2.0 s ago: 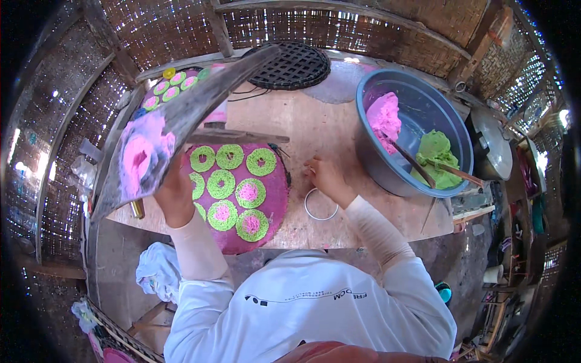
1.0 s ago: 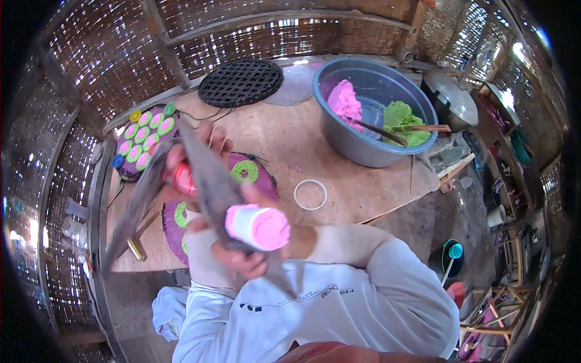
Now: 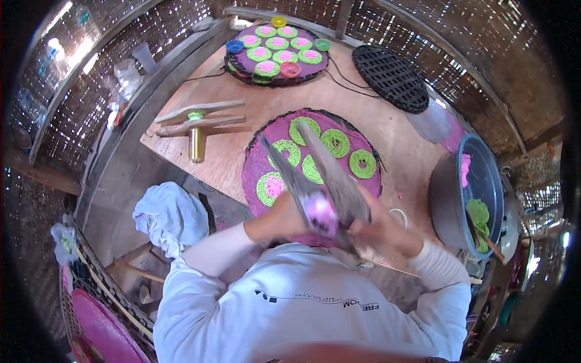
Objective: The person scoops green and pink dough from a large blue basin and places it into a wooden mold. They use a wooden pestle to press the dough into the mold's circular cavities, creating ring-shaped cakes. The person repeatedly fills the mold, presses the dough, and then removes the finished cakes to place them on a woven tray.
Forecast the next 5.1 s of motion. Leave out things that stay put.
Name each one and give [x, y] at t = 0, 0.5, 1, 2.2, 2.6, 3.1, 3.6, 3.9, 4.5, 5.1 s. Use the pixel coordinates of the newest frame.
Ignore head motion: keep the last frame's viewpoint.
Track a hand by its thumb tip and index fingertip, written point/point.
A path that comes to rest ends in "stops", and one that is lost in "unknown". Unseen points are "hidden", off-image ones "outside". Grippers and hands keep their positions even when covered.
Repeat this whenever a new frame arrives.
dark wooden press mold with red barrel: [307, 204] [302, 137] [292, 147] [327, 160] [316, 123] [317, 125] [348, 135] [345, 141] [367, 142] [375, 165]
dark wooden plunger with white pestle: [339, 186] [321, 109] [301, 125] [332, 141] [324, 102] [316, 105] [353, 114] [348, 123] [377, 123] [380, 150]
left hand: [331, 230]/[334, 198] [208, 65]/[263, 43] [230, 88]/[238, 99] [276, 96]/[281, 109] [260, 61]/[270, 70] [255, 71]/[261, 79] [293, 63]/[303, 73] [303, 73]/[306, 86] [325, 61]/[338, 75] [345, 92]/[345, 107]
right hand: [349, 229]/[342, 187] [349, 124]/[330, 142] [323, 132]/[319, 151] [354, 152]/[352, 158] [345, 103]/[342, 132] [336, 104]/[344, 131] [375, 113]/[372, 146] [371, 127]/[371, 157] [400, 129]/[388, 160] [400, 155]/[401, 184]

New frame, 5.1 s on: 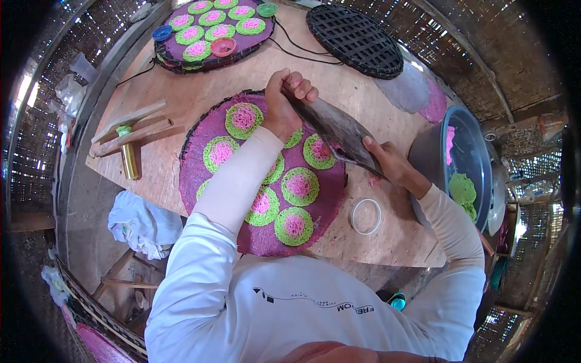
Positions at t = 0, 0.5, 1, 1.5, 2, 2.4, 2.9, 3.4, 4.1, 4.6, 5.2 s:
dark wooden press mold with red barrel: [336, 150] [395, 120] [390, 130] stops
dark wooden plunger with white pestle: [340, 132] [377, 108] [370, 119] stops
woven tray with pink liner and cakes: [265, 171] [265, 171] [265, 171] [265, 171] [244, 17] [218, 25] [212, 25] stops
small pink plastic cup: hidden hidden hidden hidden hidden hidden hidden outside outside [83, 320] [137, 29]
small blue plastic cup: hidden hidden hidden hidden hidden hidden hidden hidden hidden [102, 319] [140, 36]
small dark green plastic cup: hidden hidden hidden hidden hidden hidden hidden hidden hidden [112, 316] [136, 43]
small bright green plastic cup: hidden hidden hidden hidden hidden hidden hidden hidden hidden [104, 330] [83, 112]
left hand: [286, 66]/[288, 85] [189, 83]/[191, 90] [214, 235]/[226, 240] [208, 231]/[216, 229] [152, 27]/[166, 33] [157, 33]/[160, 41] [113, 66]/[102, 75] unknown
right hand: [366, 137]/[370, 170] [382, 138]/[392, 139] [344, 120]/[350, 112] [340, 126]/[337, 127] [341, 14]/[336, 15] [290, 9]/[289, 13] outside [81, 290]/[76, 285] outside [89, 303]/[86, 307] [145, 28]/[139, 31]

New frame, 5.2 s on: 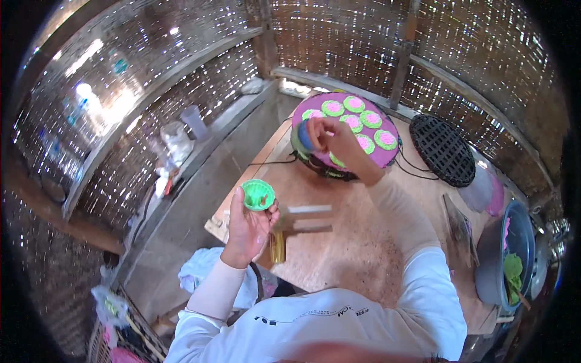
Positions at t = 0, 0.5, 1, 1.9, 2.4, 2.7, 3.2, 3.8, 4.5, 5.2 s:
black woven lattice tray: [442, 150] [442, 150] [442, 150] [442, 150] [442, 150] [444, 150] [448, 140] [486, 149] [390, 236] [392, 266]
small pink plastic cup: [317, 133] [334, 101] [348, 90] [394, 123] stops
small blue plastic cup: [307, 135] [326, 103] [340, 93] stops
small dark green plastic cup: [299, 139] [310, 130] stops
small bright green plastic cup: [258, 195] [237, 170] [244, 173] [323, 205] [369, 158] stops
left hand: [234, 186]/[266, 190] [220, 163]/[243, 168] [229, 166]/[250, 172] [309, 194]/[326, 202] [271, 217]/[271, 211] [248, 237]/[244, 230] [253, 258]/[250, 251] [295, 314]/[290, 295] outside outside
right hand: [316, 131]/[307, 131] [336, 104]/[335, 105] [356, 92]/[358, 94] [328, 185]/[325, 181] [413, 142]/[414, 143] [436, 165]/[447, 163] [441, 156]/[451, 156] [478, 169]/[485, 169] [395, 281]/[405, 261] [350, 325]/[347, 313]

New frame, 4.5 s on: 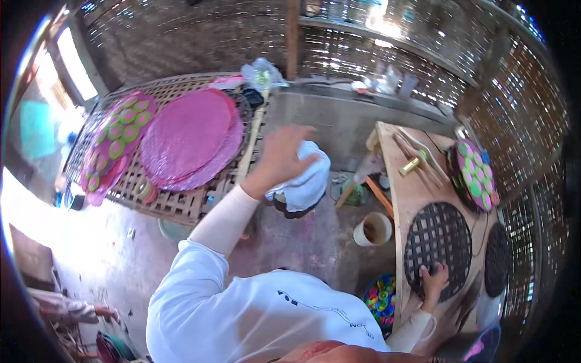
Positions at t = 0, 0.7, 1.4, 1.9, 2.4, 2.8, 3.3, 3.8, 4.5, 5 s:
light wooden press mold with brass barrel: [416, 162] [416, 162] [416, 162] [416, 162] [416, 162] [403, 155] [409, 157] [430, 183] [449, 216] [438, 216]
light wooden plunger with white pestle: [428, 153] [428, 153] [428, 153] [428, 153] [428, 153] [413, 148] [418, 150] [441, 180] [459, 222] [447, 222]
round pink plastic liner: [187, 134] [185, 126] [298, 128] [431, 234] [433, 244] [441, 253] stops
white shaping ring: [428, 328] [428, 328] [428, 328] [428, 328] [428, 328] [428, 328] [430, 325] [426, 230] stops
left hand: [315, 158]/[310, 132] [199, 129]/[194, 130] [311, 186]/[320, 178] [396, 222]/[401, 205] [392, 175]/[392, 163] [398, 160]/[388, 156] [409, 160]/[408, 158] [439, 195]/[443, 188] [464, 157]/[465, 168] [453, 165]/[447, 172]
right hand: [422, 270]/[437, 265] [400, 242]/[409, 230] [371, 224]/[374, 202] [462, 247]/[463, 242] [453, 272]/[453, 272] [456, 290]/[456, 291] [416, 330]/[419, 329] [447, 247]/[448, 243] [460, 244]/[438, 261] [444, 240]/[433, 263]

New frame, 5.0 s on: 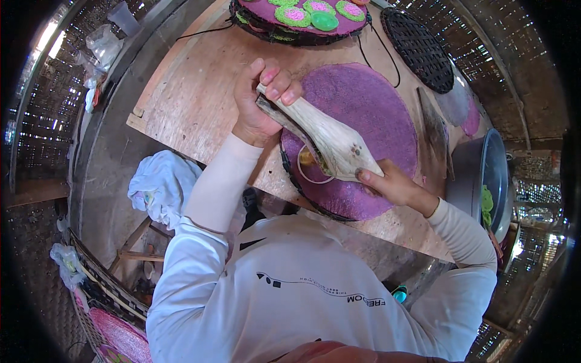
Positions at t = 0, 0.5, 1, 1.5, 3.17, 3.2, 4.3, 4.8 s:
light wooden press mold with brass barrel: [316, 154] [333, 161] [317, 162] [344, 157] [374, 191] [374, 191] [443, 235] [459, 209]
light wooden plunger with white pestle: [339, 145] [355, 148] [327, 146] [368, 149] [388, 221] [398, 209] [482, 165] [474, 139]
dark wooden spatula: [483, 217] [483, 217] [483, 217] [483, 217] [483, 217] [483, 217] [483, 217] [488, 187]
left hand: [257, 58]/[259, 85] [278, 68]/[275, 94] [246, 66]/[240, 94] [311, 129]/[352, 89] [380, 224]/[400, 206] [379, 211]/[396, 193] [484, 208]/[501, 213] [502, 180]/[501, 160]
right hand: [358, 174]/[368, 190] [374, 175]/[393, 191] [347, 175]/[370, 187] [385, 183]/[387, 197] [489, 170]/[482, 144] [485, 157]/[477, 134] [496, 194]/[488, 188] [488, 203]/[492, 201]

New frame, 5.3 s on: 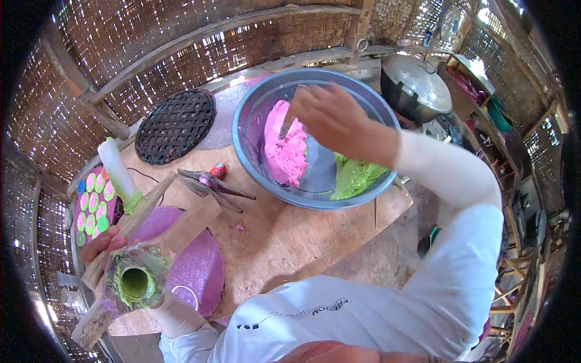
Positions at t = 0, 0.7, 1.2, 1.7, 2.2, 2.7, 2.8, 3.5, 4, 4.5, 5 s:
light wooden press mold with brass barrel: [136, 280] [192, 205] [184, 207] [123, 233] [113, 231] [120, 223] [118, 219] [82, 279] [84, 275] [92, 275] [92, 271]
light wooden plunger with white pestle: [136, 213] [162, 168] [135, 181] [105, 203] [86, 219] [89, 216] [91, 217] [140, 289] [149, 283] [154, 307] [166, 301]
light wooden spatula with green dough: [357, 165] [301, 165] [242, 221] [136, 239] [147, 228] [159, 230] [161, 243] [243, 216] [179, 255] [324, 136] [403, 157]
left hand: [134, 246]/[112, 235] [195, 197]/[175, 183] [178, 203]/[164, 197] [127, 223]/[107, 221] [117, 220]/[99, 227] [128, 213]/[107, 219] [124, 215]/[104, 221] [94, 289]/[90, 274] [94, 279]/[93, 264] [103, 291]/[100, 276] [107, 292]/[101, 274]
right hand: [313, 125]/[308, 118] [365, 162]/[352, 151] [270, 229]/[234, 212] [179, 265]/[147, 252] [188, 250]/[171, 234] [192, 250]/[175, 235] [196, 263]/[180, 248] [283, 240]/[265, 228] [226, 233]/[187, 240] [370, 149]/[359, 137] [328, 163]/[326, 168]

